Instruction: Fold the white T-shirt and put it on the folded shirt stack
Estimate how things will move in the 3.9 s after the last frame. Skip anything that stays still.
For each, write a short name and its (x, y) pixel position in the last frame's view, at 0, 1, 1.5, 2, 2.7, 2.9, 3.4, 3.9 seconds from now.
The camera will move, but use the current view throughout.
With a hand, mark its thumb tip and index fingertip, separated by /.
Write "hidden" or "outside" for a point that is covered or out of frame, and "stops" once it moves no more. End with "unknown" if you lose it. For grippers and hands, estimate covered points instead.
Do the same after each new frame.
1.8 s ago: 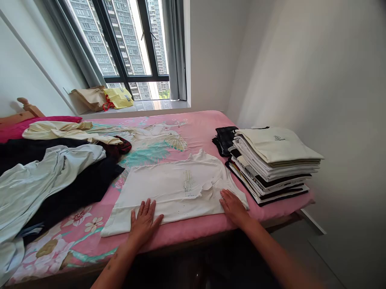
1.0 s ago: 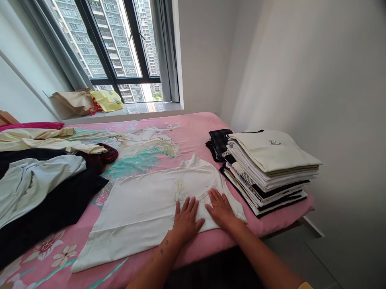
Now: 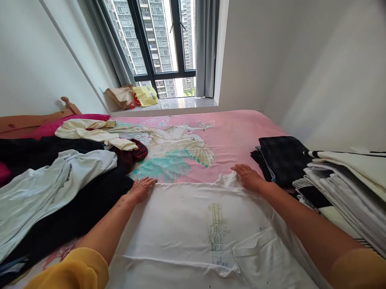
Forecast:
white T-shirt with black lettering: (202, 233) (197, 257) (192, 271) (196, 255) (207, 266) (204, 273) (198, 264) (199, 270)
left hand: (146, 189)/(157, 181) (122, 226)/(127, 227) (117, 253)/(120, 244) (130, 200)/(129, 199) (124, 229)/(129, 225) (123, 237)/(129, 232) (158, 252)/(160, 238) (242, 237)/(242, 232)
right hand: (244, 178)/(232, 169) (297, 240)/(291, 238) (291, 283)/(277, 272) (265, 185)/(263, 187) (290, 239)/(282, 231) (291, 252)/(281, 245) (290, 253)/(282, 249) (292, 230)/(285, 228)

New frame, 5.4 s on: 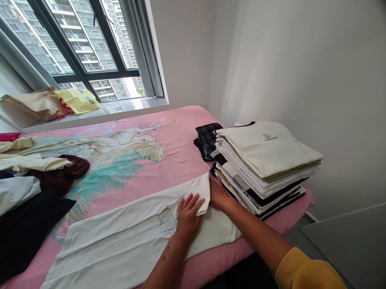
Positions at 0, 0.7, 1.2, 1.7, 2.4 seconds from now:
white T-shirt with black lettering: (151, 234) (148, 236) (147, 233) (140, 242) (141, 249)
left hand: (200, 211)/(204, 200) (200, 217)/(208, 203) (182, 200)/(177, 188) (172, 207)/(176, 192) (199, 237)/(209, 228)
right hand: (204, 195)/(200, 180) (201, 185)/(197, 180) (199, 188)/(204, 178) (206, 191)/(203, 183) (241, 227)/(240, 228)

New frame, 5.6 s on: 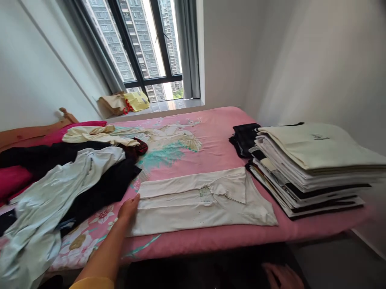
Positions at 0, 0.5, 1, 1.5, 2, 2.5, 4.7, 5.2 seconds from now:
white T-shirt with black lettering: (200, 202) (196, 202) (189, 199) (199, 200) (211, 200) (215, 204) hidden (239, 190)
left hand: (140, 194)/(140, 202) (139, 194)/(140, 198) (139, 190)/(139, 196) (147, 185)/(146, 191) (165, 190)/(167, 187) (169, 216)/(170, 202) unknown

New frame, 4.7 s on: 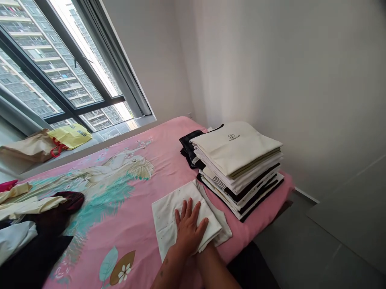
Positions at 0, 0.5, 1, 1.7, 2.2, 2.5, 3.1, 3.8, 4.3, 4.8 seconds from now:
white T-shirt with black lettering: hidden (189, 222) (189, 221) (188, 224) (186, 227) (186, 226) (184, 232) (186, 228) stops

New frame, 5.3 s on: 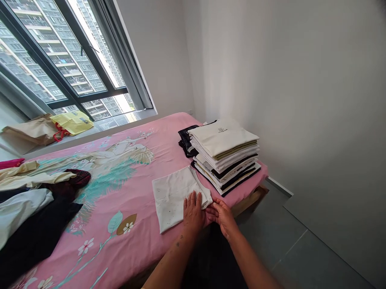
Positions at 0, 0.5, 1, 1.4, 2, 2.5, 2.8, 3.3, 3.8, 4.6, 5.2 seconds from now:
white T-shirt with black lettering: (179, 196) (173, 200) (167, 221) (168, 220) (168, 220) (168, 220) (170, 221) (170, 221) (170, 221) stops
left hand: (200, 210)/(201, 194) (188, 201)/(194, 191) (137, 221)/(146, 223) (147, 252)/(146, 245) (139, 227)/(139, 228) (153, 221)/(143, 213) (148, 215)/(146, 206) (148, 217)/(146, 208) (148, 218)/(145, 208) (150, 209)/(146, 201) (142, 248)/(138, 243)

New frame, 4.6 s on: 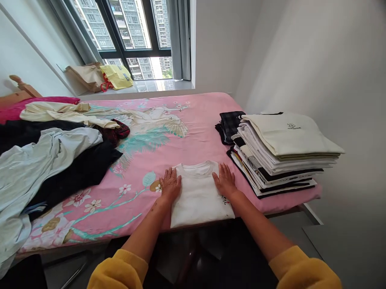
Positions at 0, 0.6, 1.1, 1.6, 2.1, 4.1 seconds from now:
white T-shirt with black lettering: (200, 193) (200, 193) (198, 193) (222, 162) (324, 103) hidden
left hand: (182, 177)/(178, 168) (172, 207)/(167, 200) (179, 195)/(181, 192) (194, 157)/(197, 148) (298, 100)/(292, 85) (2, 265)/outside
right hand: (213, 174)/(218, 164) (231, 204)/(235, 197) (217, 187)/(218, 187) (264, 142)/(253, 134) (367, 92)/(353, 89) unknown

